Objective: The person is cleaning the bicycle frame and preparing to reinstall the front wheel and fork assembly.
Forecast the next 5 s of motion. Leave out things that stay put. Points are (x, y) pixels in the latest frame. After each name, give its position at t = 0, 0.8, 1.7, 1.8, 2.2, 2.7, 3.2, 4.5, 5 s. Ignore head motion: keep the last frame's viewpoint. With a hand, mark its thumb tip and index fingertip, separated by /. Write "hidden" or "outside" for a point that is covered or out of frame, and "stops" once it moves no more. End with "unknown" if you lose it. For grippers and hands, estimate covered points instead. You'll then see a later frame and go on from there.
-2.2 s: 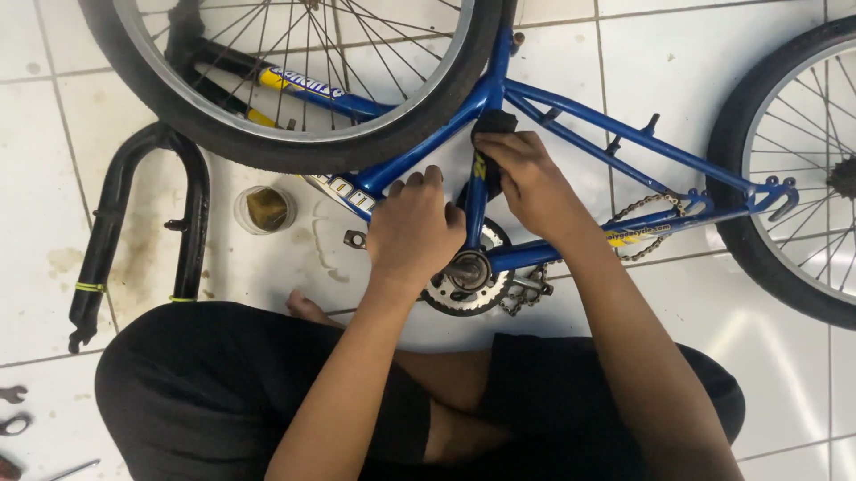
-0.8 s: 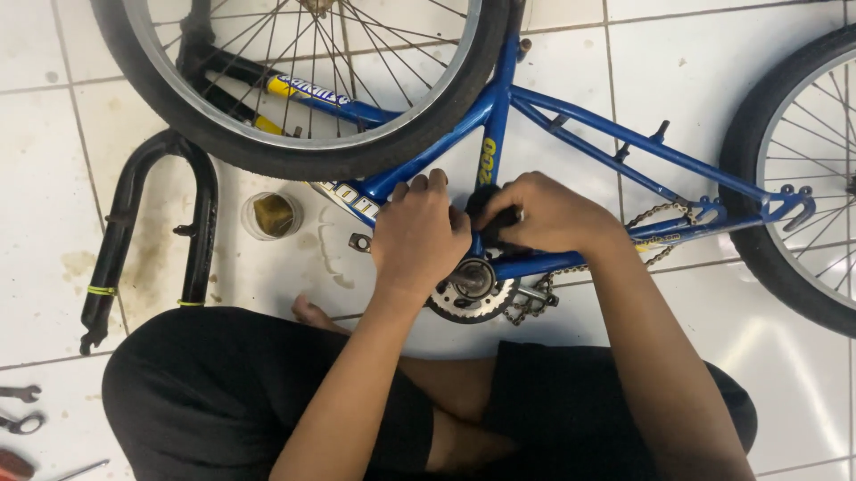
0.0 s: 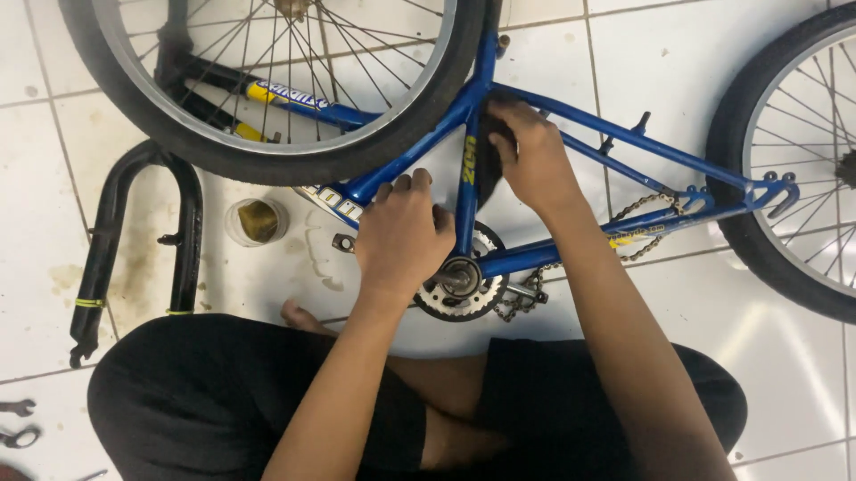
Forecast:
black cleaning cloth: (494, 147) (483, 195) (531, 229) (538, 245) (575, 248) (548, 241) (578, 245) (629, 241) (645, 242)
left hand: (437, 206)/(425, 194) (437, 205)/(426, 193) (435, 210)/(446, 188) (447, 221)/(463, 202) (484, 247)/(506, 235) (526, 270)/(553, 253) (535, 251)/(556, 228) (557, 264)/(566, 232) (558, 261)/(567, 230)
right hand: (492, 135)/(485, 111) (482, 201)/(469, 188) (546, 224)/(554, 204) (565, 246)/(580, 232) (600, 276)/(620, 262) (550, 265)/(559, 238) (570, 281)/(580, 232) (616, 267)/(630, 228) (667, 232)/(677, 213)

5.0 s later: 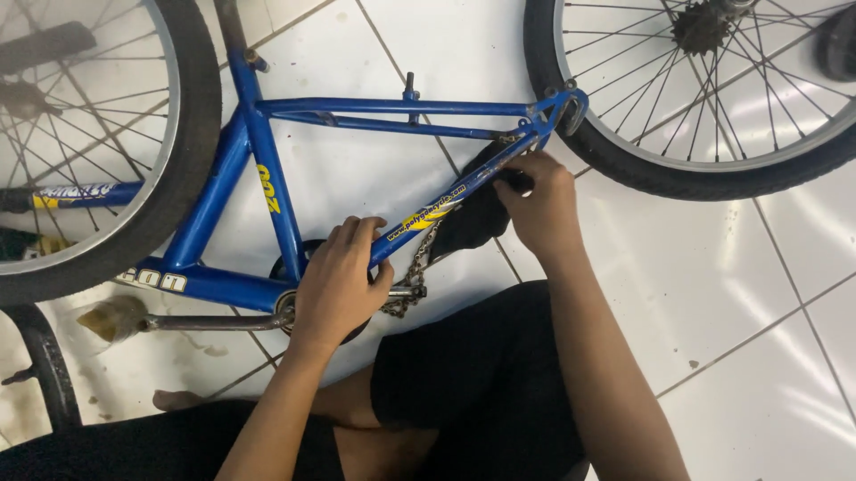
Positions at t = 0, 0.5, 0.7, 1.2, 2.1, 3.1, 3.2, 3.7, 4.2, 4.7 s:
black cleaning cloth: (477, 203) (493, 186) (502, 216) (486, 142) (491, 134) (489, 143) (500, 131) (409, 120) (352, 129) (368, 115)
right hand: (494, 185)/(495, 163) (512, 195)/(508, 162) (514, 206)/(508, 188) (487, 158)/(475, 127) (509, 145)/(486, 121) (490, 166)/(472, 138) (512, 155)/(493, 117) (415, 164)/(389, 130) (366, 180)/(344, 155) (371, 188)/(340, 128)

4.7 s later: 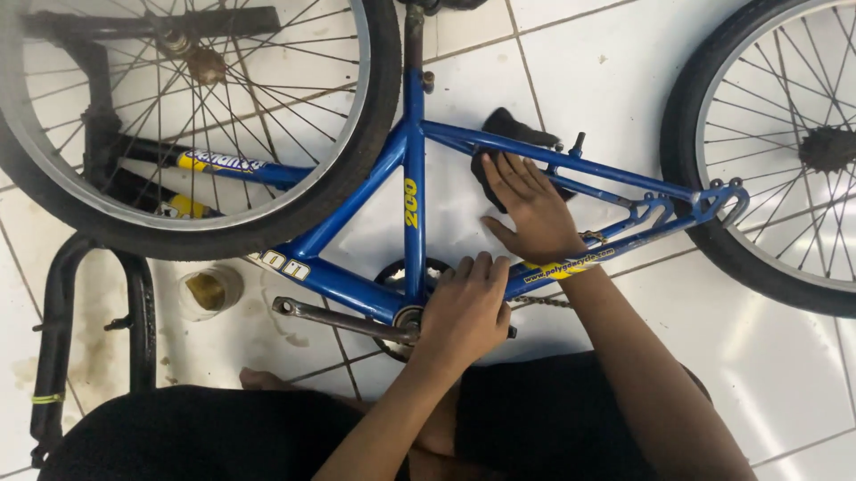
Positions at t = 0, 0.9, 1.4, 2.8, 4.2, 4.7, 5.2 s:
black cleaning cloth: (508, 154) (535, 189) (626, 294) (399, 169) (420, 186) stops
blue bicycle frame: (412, 203) (410, 203) (405, 223) stops
front bicycle wheel: (195, 60) (195, 60) (195, 60) (190, 48) outside (635, 55) outside
left hand: (501, 301)/(503, 265) (497, 303)/(506, 267) (488, 328)/(492, 285) (284, 234)/(280, 202) (189, 203)/(171, 200) (543, 295)/(565, 306) outside
right hand: (485, 220)/(480, 160) (552, 218)/(553, 200) (691, 330)/(681, 317) (382, 201)/(380, 141) (284, 134)/(289, 30) (680, 283)/(822, 195) outside

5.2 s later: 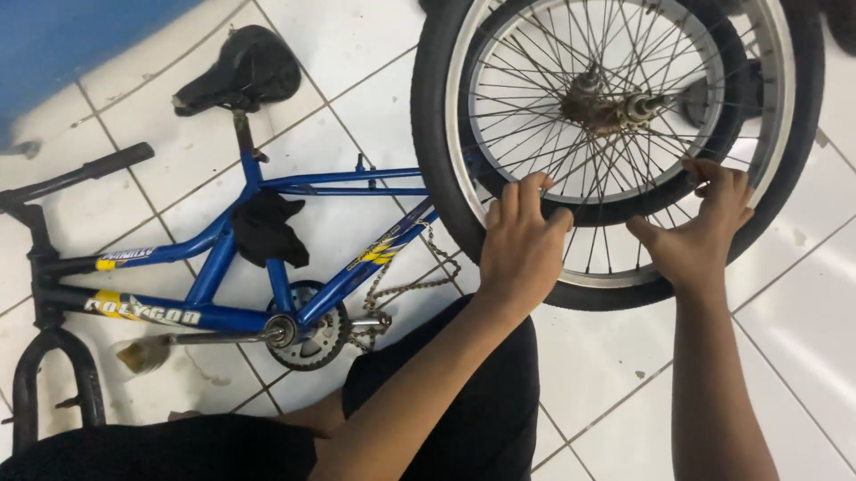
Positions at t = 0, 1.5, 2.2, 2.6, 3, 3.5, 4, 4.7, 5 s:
black cleaning cloth: (269, 227) (269, 227) (269, 227) (254, 215) (246, 179) (244, 211) (243, 205) (267, 244) (263, 266)
blue bicycle frame: (272, 261) (272, 261) (272, 261) (253, 249) (268, 242) (253, 248) (265, 250) (268, 245) (258, 236)
front bicycle wheel: (618, 110) (619, 147) (606, 159) stops
left hand: (554, 224)/(563, 230) (534, 211)/(543, 186) (271, 264)/(272, 240) (226, 298)/(200, 265) (233, 299)/(205, 269) (223, 294)/(199, 265) (224, 288)/(208, 265) (227, 289)/(208, 262) (202, 294)/(185, 274)
right hand: (640, 221)/(686, 169) (594, 214)/(643, 190) (325, 238)/(312, 216) (224, 261)/(229, 232) (201, 201)/(220, 169) (207, 242)/(217, 201) (202, 251)/(215, 206) (237, 291)/(240, 266) (238, 300)/(240, 293)

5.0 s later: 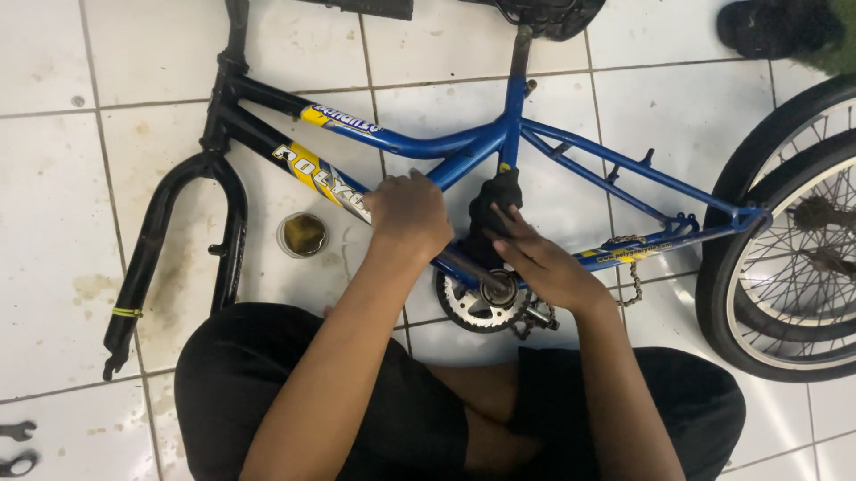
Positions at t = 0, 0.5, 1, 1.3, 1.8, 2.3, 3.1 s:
black cleaning cloth: (494, 214) (499, 220) (468, 146) (462, 145) (438, 152) (454, 178) (414, 177)
blue bicycle frame: (504, 180) (501, 194) (498, 191) (498, 203) (501, 194) (502, 191) (505, 189)
left hand: (436, 215)/(413, 181) (432, 246)/(415, 212) (418, 248)/(403, 245) (412, 253)/(397, 244) (390, 223)/(394, 221) (381, 210)/(386, 206) (391, 204)/(383, 187)
right hand: (495, 246)/(477, 233) (513, 212)/(496, 205) (426, 174)/(411, 159) (458, 152)/(459, 126) (469, 169)/(437, 145) (475, 196)/(446, 188) (414, 232)/(386, 232)

